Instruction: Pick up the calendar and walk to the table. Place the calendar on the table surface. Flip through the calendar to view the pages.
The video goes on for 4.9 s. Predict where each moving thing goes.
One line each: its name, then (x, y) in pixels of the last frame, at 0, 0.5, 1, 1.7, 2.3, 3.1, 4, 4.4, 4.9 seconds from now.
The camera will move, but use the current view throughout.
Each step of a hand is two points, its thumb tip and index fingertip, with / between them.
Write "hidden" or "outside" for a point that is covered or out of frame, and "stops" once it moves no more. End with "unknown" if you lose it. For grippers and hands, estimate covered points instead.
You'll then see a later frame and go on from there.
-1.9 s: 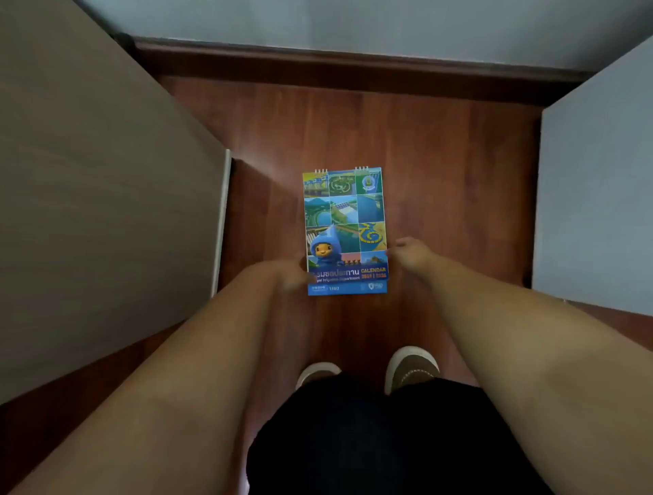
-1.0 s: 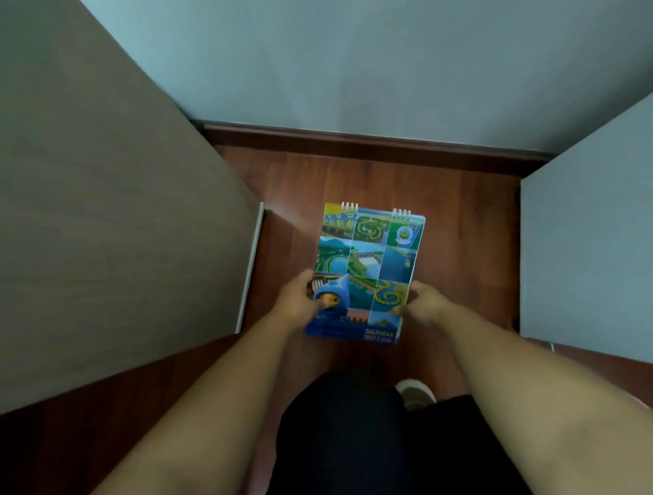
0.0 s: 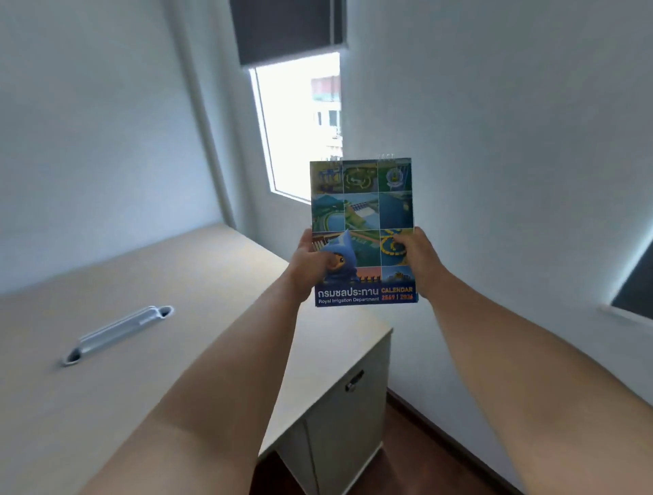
spiral-bound desk calendar: (363, 233) (160, 222) (90, 315) (113, 333) (117, 333) (119, 339) (102, 329) (102, 321) (110, 325)
left hand: (334, 266)/(329, 238) (136, 257)/(124, 232) (41, 292)/(13, 293) (41, 299)/(57, 316) (111, 364)/(88, 354) (104, 370)/(74, 374) (15, 331)/(21, 330) outside (28, 273)/(10, 258)
right hand: (392, 236)/(395, 239) (200, 221)/(199, 224) (127, 291)/(140, 265) (126, 270)/(136, 288) (151, 354)/(146, 330) (158, 355)/(161, 331) (150, 277)/(131, 274) (100, 226)/(98, 231) (127, 214)/(110, 227)

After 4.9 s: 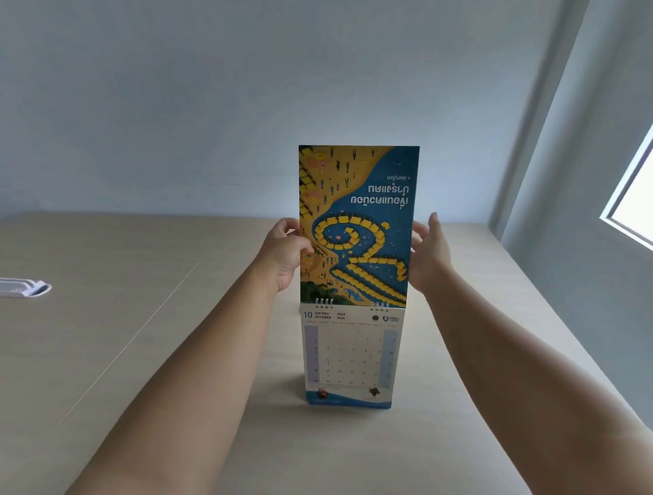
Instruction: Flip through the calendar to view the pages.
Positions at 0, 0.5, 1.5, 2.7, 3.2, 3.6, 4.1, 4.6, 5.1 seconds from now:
spiral-bound desk calendar: (351, 347) (351, 370) (346, 345) (360, 337) (360, 340) (364, 361) (358, 375) (356, 370) (353, 365)
left hand: (312, 251)/(307, 230) (297, 340)/(296, 315) (316, 295)/(316, 303) (321, 294)/(319, 297) (314, 305)/(314, 310) (310, 312)/(312, 337) (319, 298)/(310, 334) (321, 297)/(324, 323) (304, 291)/(327, 316)
right hand: (424, 214)/(398, 223) (388, 242)/(388, 238) (393, 279)/(391, 299) (397, 279)/(402, 293) (395, 280)/(399, 294) (398, 289)/(402, 305) (393, 299)/(398, 321) (408, 310)/(406, 322) (394, 304)/(397, 302)

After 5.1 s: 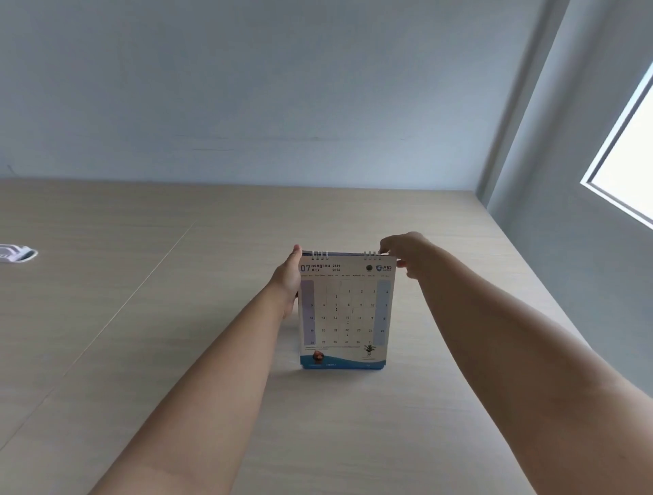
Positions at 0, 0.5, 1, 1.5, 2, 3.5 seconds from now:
spiral-bound desk calendar: (346, 311) (345, 306) (349, 306) (347, 307) (346, 310) (346, 274)
left hand: (299, 244)/(321, 267) (287, 242)/(326, 263) (300, 249)/(324, 266) (298, 251)/(319, 267) (284, 245)/(317, 268) (307, 218)/(323, 246)
right hand: (384, 255)/(388, 253) (387, 231)/(391, 240) (391, 226)/(397, 211) (391, 226)/(392, 213) (396, 235)/(388, 243) (386, 219)/(387, 246)

